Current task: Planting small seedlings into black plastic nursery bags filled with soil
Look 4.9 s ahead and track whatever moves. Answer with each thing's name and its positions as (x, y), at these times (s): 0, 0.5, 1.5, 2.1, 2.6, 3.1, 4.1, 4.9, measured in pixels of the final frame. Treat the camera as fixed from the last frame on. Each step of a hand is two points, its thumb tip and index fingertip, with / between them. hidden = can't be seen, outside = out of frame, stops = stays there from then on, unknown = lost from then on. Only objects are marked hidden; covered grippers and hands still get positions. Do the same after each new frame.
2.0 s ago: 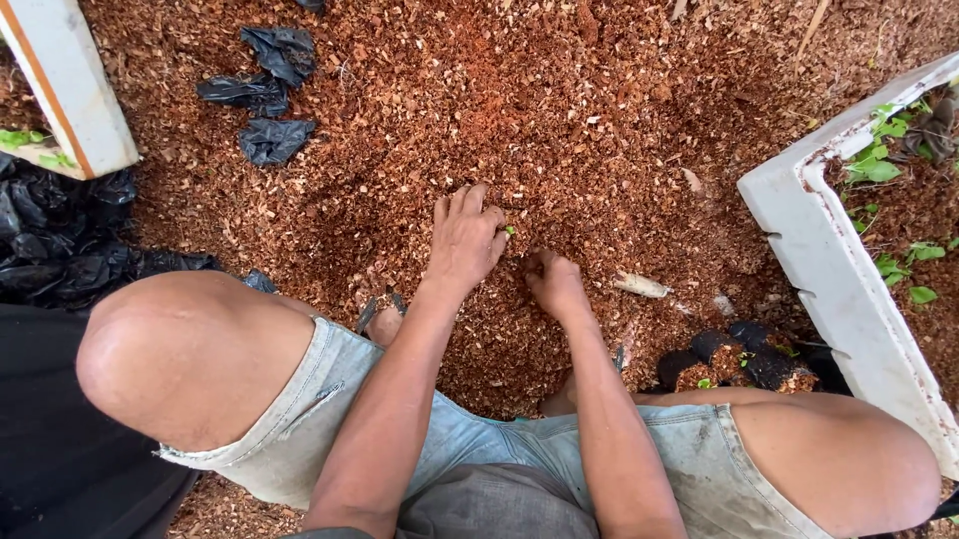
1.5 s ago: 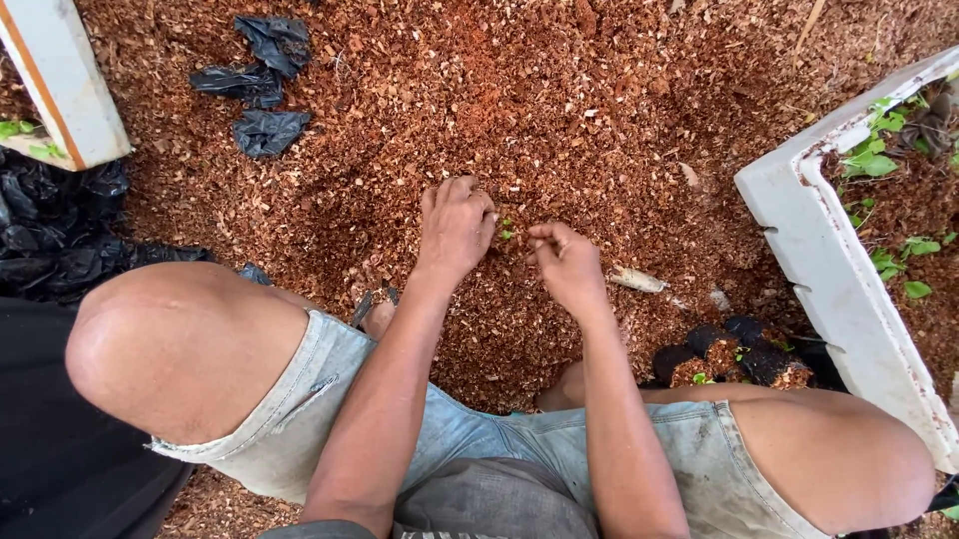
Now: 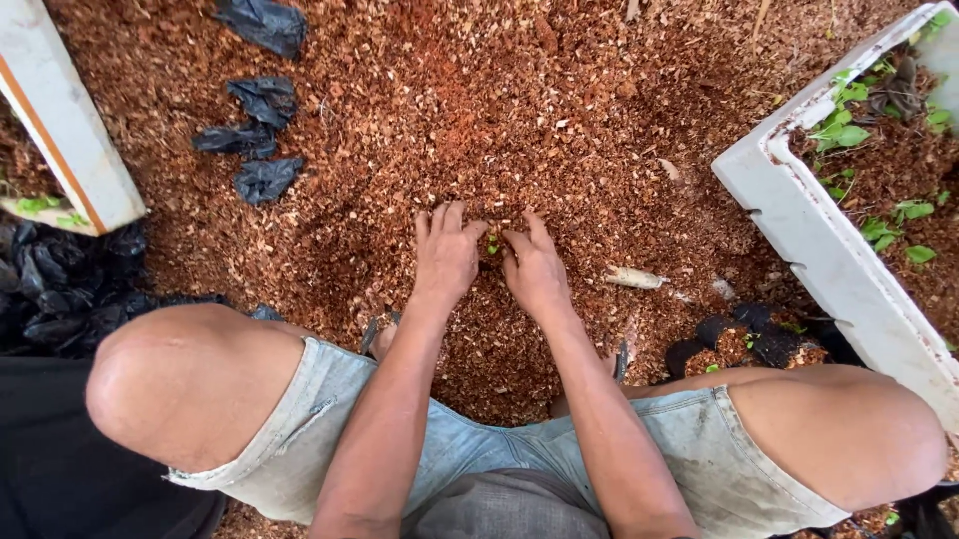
soil-filled nursery bag with seedling: (493, 247) (495, 246) (527, 233) (882, 389) (800, 417) (741, 382) hidden hidden
black plastic nursery bag: (265, 178) (265, 178) (265, 178) (265, 178) hidden hidden hidden (367, 128)
left hand: (464, 249)/(483, 233) (479, 258)/(479, 243) (474, 242)/(466, 213) unknown
right hand: (508, 258)/(504, 241) (501, 266)/(503, 254) (546, 242)/(535, 247) (905, 415)/(852, 389) (801, 436)/(785, 435) (747, 397)/(737, 417) unknown

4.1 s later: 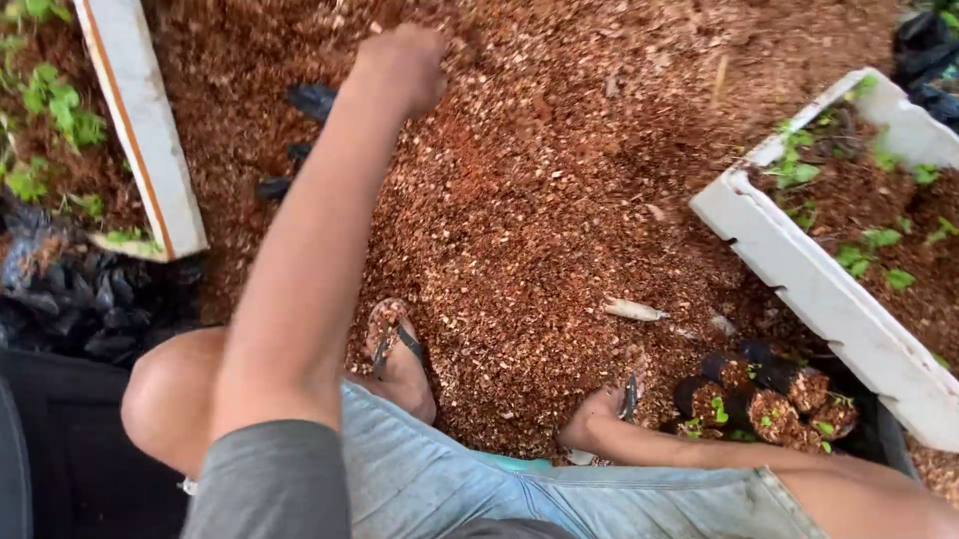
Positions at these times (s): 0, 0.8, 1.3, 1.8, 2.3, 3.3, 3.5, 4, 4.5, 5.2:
black plastic nursery bag: hidden (393, 170) (568, 238) (582, 239) (583, 247) (576, 245) (572, 231) (567, 227) (530, 235) hidden
left hand: (420, 89)/(416, 83) (395, 183)/(399, 180) (552, 251)/(545, 247) (559, 243)/(555, 243) (536, 218)/(541, 206) (556, 257)/(561, 261) (542, 243)/(546, 244) (538, 234)/(543, 235) (503, 230)/(511, 225) (333, 186)/(320, 178)

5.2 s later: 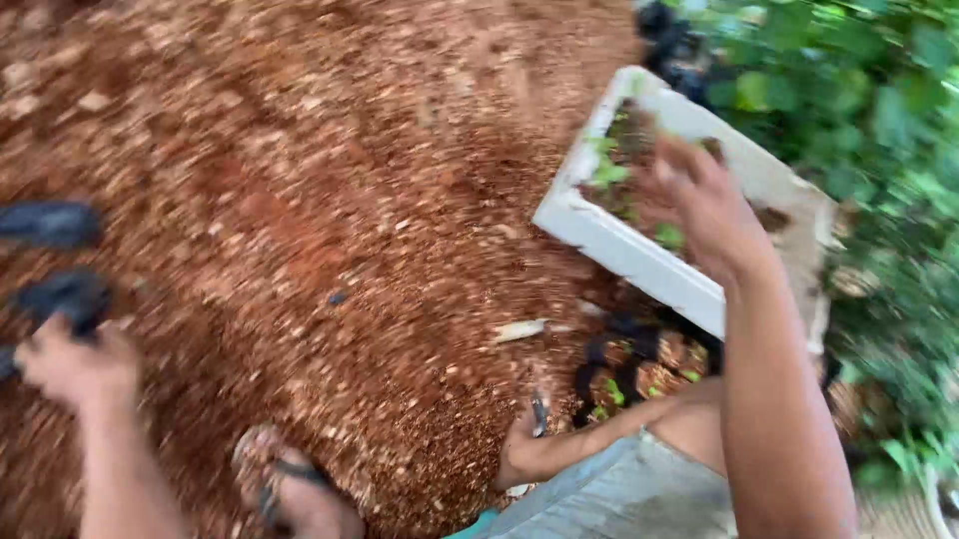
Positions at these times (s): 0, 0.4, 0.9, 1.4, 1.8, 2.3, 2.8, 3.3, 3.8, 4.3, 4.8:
black plastic nursery bag: (7, 361) (41, 370) (295, 257) (451, 311) (456, 332) (452, 343) (501, 352) (464, 321) (453, 333) (480, 334) (482, 336)
black plastic nursery bag: (66, 298) (66, 298) (66, 298) (66, 298) (66, 298) (63, 301) (205, 219) (341, 233) (416, 251) (415, 249) (428, 270)
left hand: (113, 317)/(86, 314) (66, 386)/outside (275, 269)/(290, 276) (433, 295)/(435, 310) (391, 286)/(398, 288) (85, 324)/(79, 318) (188, 241)/(157, 238) (328, 260)/(305, 241) (399, 287)/(393, 253) (377, 259)/(381, 263) (399, 282)/(402, 274)
right hand: (661, 165)/(664, 140) (519, 353)/(506, 326) (459, 328)/(451, 304) (504, 300)/(503, 302) (489, 316)/(487, 284) (480, 335)/(474, 307) (493, 306)/(466, 306) (437, 264)/(431, 260) (421, 267)/(414, 269) (460, 272)/(449, 281) (450, 269)/(453, 265)

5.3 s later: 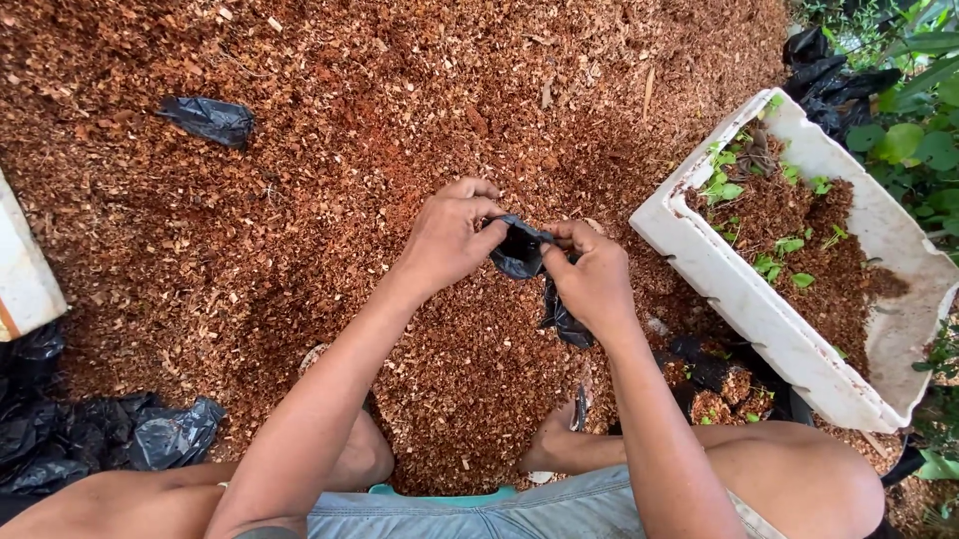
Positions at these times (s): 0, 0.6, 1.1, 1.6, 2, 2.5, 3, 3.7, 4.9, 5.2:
black plastic nursery bag: (563, 313) (565, 316) (564, 323) (687, 263) (556, 271) (544, 246) (527, 268) (502, 258) (486, 287) (493, 298)
left hand: (502, 226)/(506, 224) (496, 238)/(497, 255) (490, 233)/(492, 237) (489, 225)/(486, 211) (545, 277)/(542, 271) (552, 266)/(536, 251) (512, 251)/(516, 245) (479, 254)/(491, 244) (460, 304)/(477, 294) (472, 319)/(498, 299)
right hand: (547, 248)/(542, 235) (546, 248)/(538, 250) (548, 256)/(542, 258) (711, 188)/(702, 176) (586, 222)/(581, 212) (556, 268)/(562, 241) (550, 273)/(552, 247) (499, 288)/(498, 259) (518, 304)/(530, 278) (494, 305)/(508, 270)

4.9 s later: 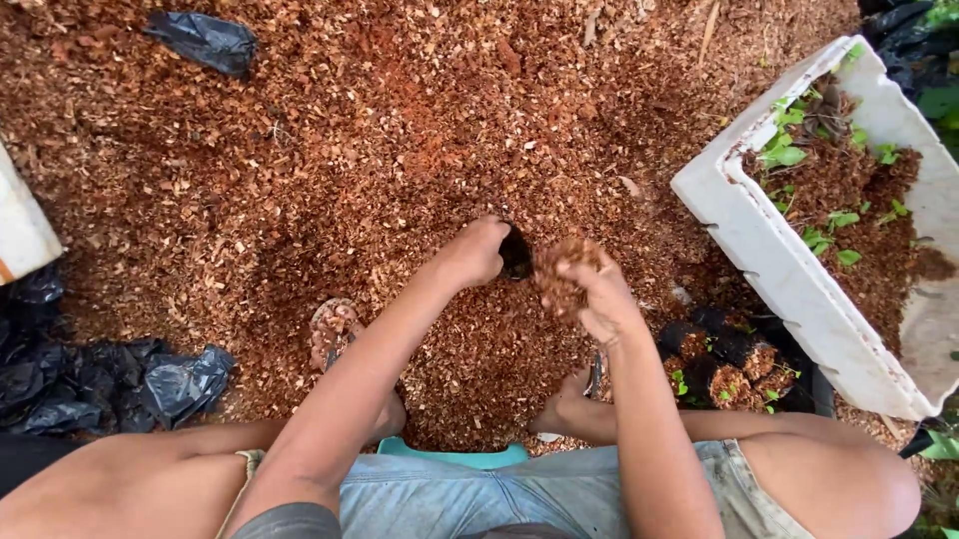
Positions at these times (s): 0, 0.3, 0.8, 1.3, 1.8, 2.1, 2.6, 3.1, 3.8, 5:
black plastic nursery bag: (514, 252) (521, 264) (513, 259) (508, 265) (506, 263) (509, 268) (508, 259) (511, 262) (500, 275) (498, 284)
left hand: (485, 269)/(503, 258) (497, 285)/(526, 265) (486, 280)/(512, 247) (473, 268)/(492, 263) (477, 272)/(493, 263) (478, 276)/(498, 267) (470, 267)/(495, 263) (490, 257)/(495, 243) (494, 266)/(502, 271) (496, 269)/(501, 272)
right hand: (551, 274)/(562, 244) (525, 273)/(540, 236) (531, 277)/(531, 276) (522, 308)/(531, 294) (516, 329)/(519, 310) (519, 276)/(523, 247) (509, 296)/(497, 281) (513, 300)/(509, 280) (518, 301)/(498, 288) (486, 310)/(498, 280)

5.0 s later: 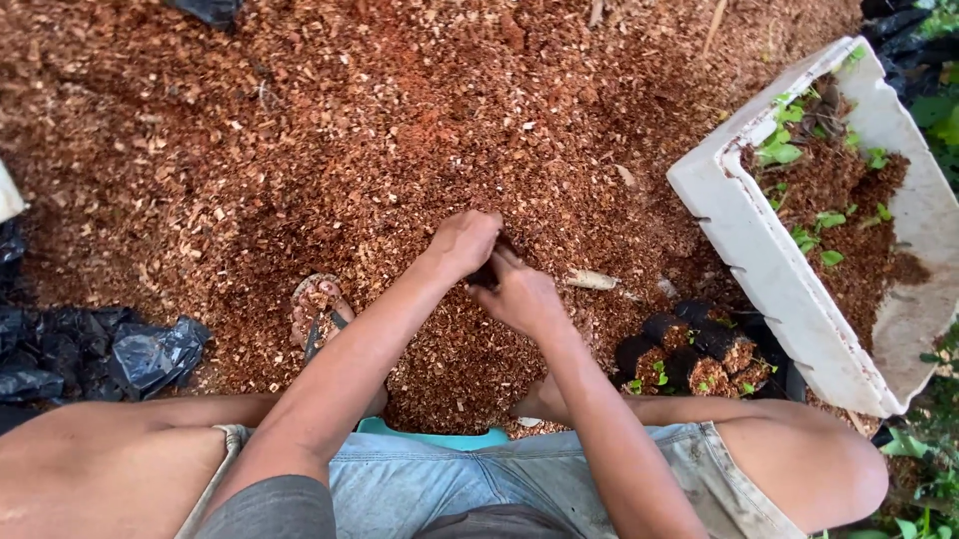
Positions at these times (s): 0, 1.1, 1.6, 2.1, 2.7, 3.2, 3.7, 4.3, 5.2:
small bunch of green seedlings: hidden hidden hidden (781, 154) (855, 130) (616, 193) (627, 199) (622, 201) (626, 214)
left hand: (488, 249)/(494, 253) (387, 140)/(395, 140) (227, 84)/(234, 96) (396, 117)/(402, 113) (478, 142)/(485, 136) (607, 249)/(598, 230) (585, 235)/(588, 226) (579, 238)/(583, 230) (572, 224)/(577, 220)
right hand: (476, 290)/(490, 261) (527, 277)/(528, 266) (583, 251)/(586, 240) (788, 173)/(781, 188) (806, 172)/(810, 164) (595, 236)/(598, 230) (601, 234)/(601, 221) (593, 227)/(595, 228) (601, 230)/(594, 231)

